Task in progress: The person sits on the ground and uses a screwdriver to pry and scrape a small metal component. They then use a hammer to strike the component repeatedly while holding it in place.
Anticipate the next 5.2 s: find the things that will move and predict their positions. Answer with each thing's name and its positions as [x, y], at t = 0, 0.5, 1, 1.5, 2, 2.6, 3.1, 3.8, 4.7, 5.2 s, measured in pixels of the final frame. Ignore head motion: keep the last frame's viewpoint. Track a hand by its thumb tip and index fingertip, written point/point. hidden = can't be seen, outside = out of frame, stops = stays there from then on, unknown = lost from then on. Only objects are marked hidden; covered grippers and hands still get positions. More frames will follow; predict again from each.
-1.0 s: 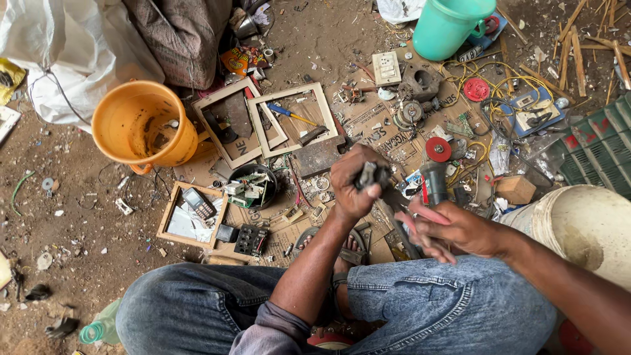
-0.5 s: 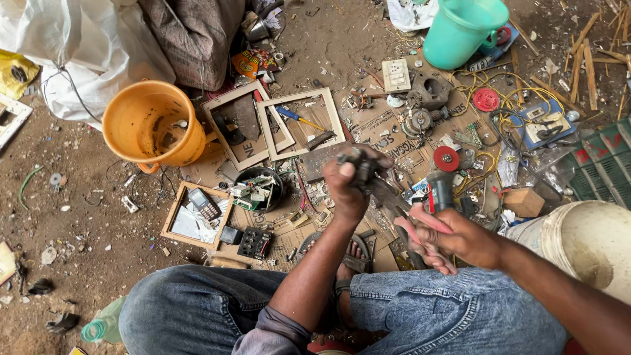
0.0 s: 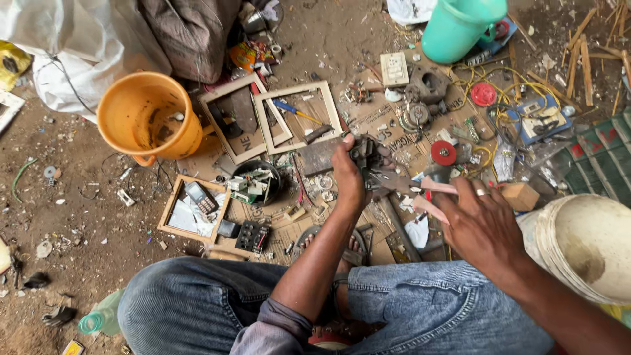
small dark metal component: [364, 154] [354, 152] [362, 151] [370, 162] [362, 158] [351, 162] [349, 166] [345, 148] [341, 145] [324, 153]
pink-handled pliers: [412, 188] [434, 175] [424, 186] [412, 192] [414, 194] [417, 197] [411, 216] [407, 190] [406, 187] [410, 185]
left hand: [350, 140]/[372, 150] [335, 139]/[369, 141] [345, 145]/[362, 148] [369, 165]/[375, 163] [345, 145]/[368, 148] [333, 131]/[353, 131] [326, 131]/[351, 130] [317, 133]/[339, 130] [293, 110]/[309, 106] [285, 124]/[309, 122]
right hand: [447, 220]/[441, 196] [459, 207]/[453, 184] [451, 215]/[445, 194] [443, 222]/[440, 203] [430, 221]/[430, 213] [429, 231]/[411, 210] [425, 241]/[401, 224] [416, 218]/[411, 200] [435, 217]/[423, 234] [416, 222]/[406, 217]

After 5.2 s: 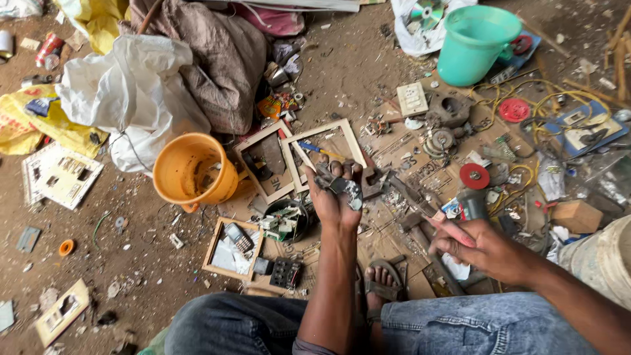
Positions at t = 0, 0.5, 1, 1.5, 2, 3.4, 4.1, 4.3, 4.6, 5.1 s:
small dark metal component: [341, 187] [329, 178] [349, 176] [374, 174] [357, 218] [380, 252] stops
pink-handled pliers: [430, 211] [430, 204] [437, 218] [410, 265] [412, 262] [420, 244] stops
left hand: [303, 165]/[323, 161] [302, 173]/[317, 166] [328, 178]/[340, 163] [370, 175]/[373, 151] [355, 211]/[356, 200] [378, 272]/[376, 242] [378, 271]/[379, 243] stops
right hand: [441, 248]/[431, 244] [446, 242]/[437, 211] [454, 244]/[450, 230] [410, 284]/[410, 269] [418, 291]/[413, 269] [402, 265]/[402, 256] [402, 269]/[402, 260] stops

